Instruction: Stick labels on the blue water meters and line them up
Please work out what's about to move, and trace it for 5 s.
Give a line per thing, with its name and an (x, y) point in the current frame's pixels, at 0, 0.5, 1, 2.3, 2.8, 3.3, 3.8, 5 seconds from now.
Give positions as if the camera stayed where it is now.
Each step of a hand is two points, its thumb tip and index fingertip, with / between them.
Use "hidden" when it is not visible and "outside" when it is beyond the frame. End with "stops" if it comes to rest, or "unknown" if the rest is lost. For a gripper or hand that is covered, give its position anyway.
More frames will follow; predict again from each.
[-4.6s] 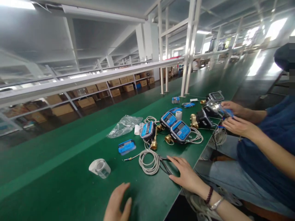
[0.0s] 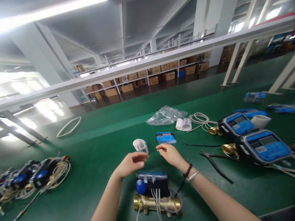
blue and black water meter with coiled cable: (152, 187) (152, 187) (152, 187) (151, 179) (154, 185) (154, 185) (160, 182) (156, 182)
roll of white labels: (141, 146) (152, 147) (154, 148) (153, 144) stops
black cutting pliers: (214, 162) (214, 162) (214, 162) (214, 162) (214, 162) (214, 162) (214, 162) (173, 158)
small white label sticker: hidden hidden hidden (171, 164) (160, 184) (160, 184) (168, 180) hidden
left hand: (146, 163)/(148, 154) (150, 146)/(150, 151) (152, 144)/(151, 150) (153, 187)/(149, 169) (155, 194)/(147, 175) (154, 194)/(148, 176) (163, 190)/(158, 172) (186, 218)/(191, 203)
right hand: (159, 150)/(155, 149) (158, 149)/(156, 145) (162, 148)/(159, 146) (174, 159)/(170, 148) (164, 177)/(162, 162) (164, 177)/(162, 163) (169, 173)/(168, 149) (175, 171)/(173, 158)

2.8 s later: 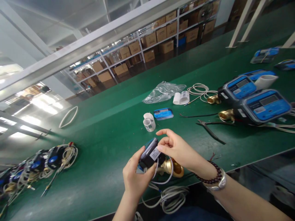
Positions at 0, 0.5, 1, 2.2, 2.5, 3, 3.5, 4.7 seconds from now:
blue and black water meter with coiled cable: (151, 155) (151, 156) (156, 152) (153, 153) stops
black cutting pliers: (210, 129) (210, 129) (210, 129) (169, 131) (170, 135) (255, 175) outside outside
small white label sticker: (155, 154) (155, 154) (163, 150) hidden hidden hidden hidden hidden
left hand: (152, 162)/(143, 148) (151, 163)/(144, 149) (158, 158)/(154, 144) (180, 175)/(184, 164) (186, 180)/(186, 174) (216, 191)/(216, 191) outside (270, 182)/(245, 173)
right hand: (158, 148)/(156, 136) (159, 148)/(157, 136) (164, 144)/(163, 124) (171, 141)/(169, 131) (176, 149)/(167, 133) (280, 190)/(235, 160) outside outside/(247, 180)

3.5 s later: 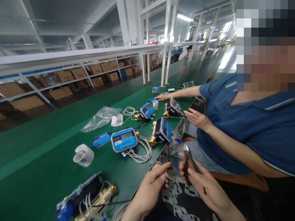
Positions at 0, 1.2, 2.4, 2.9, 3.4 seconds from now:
blue and black water meter with coiled cable: (83, 198) (83, 198) (83, 198) (81, 202) (87, 171)
black cutting pliers: (190, 163) (158, 181) (117, 168) (118, 164) hidden
left hand: (169, 174)/(172, 166) (147, 174)/(140, 175) unknown
right hand: (187, 167)/(181, 155) (157, 192)/(147, 178) (121, 175)/(116, 167) (94, 195)/(80, 189) (92, 180)/(93, 167)

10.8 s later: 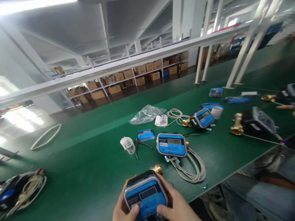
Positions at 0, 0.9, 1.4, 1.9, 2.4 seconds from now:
blue and black water meter with coiled cable: (146, 196) (141, 183) stops
roll of white labels: (128, 145) (136, 147) (133, 151) (131, 150) (130, 151)
left hand: (137, 204)/(133, 183) (132, 152)/(133, 156) (138, 154)/(139, 153) stops
right hand: (157, 210)/(152, 174) (138, 148)/(137, 142) (141, 150)/(136, 146) (140, 150)/(136, 146) (142, 151)/(137, 149)

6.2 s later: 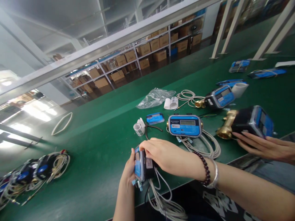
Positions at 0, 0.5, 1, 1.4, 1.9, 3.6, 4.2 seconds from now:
blue and black water meter with coiled cable: (144, 165) (146, 162) (167, 156) (173, 140) (217, 158) (148, 174) (148, 174)
black cutting pliers: (150, 128) (150, 128) (150, 128) (150, 128) (150, 128) (160, 205) (167, 216)
left hand: (137, 148)/(144, 152) (137, 148)/(145, 154) (149, 151)/(151, 147) (160, 211)/(156, 178) (154, 168)/(155, 173) (141, 190)/(141, 188) (147, 201)/(148, 207)
right hand: (148, 155)/(142, 156) (156, 146)/(154, 129) (178, 164)/(174, 152) (184, 136)/(179, 135) (207, 134)/(184, 138) outside/(153, 206) outside/(161, 202)

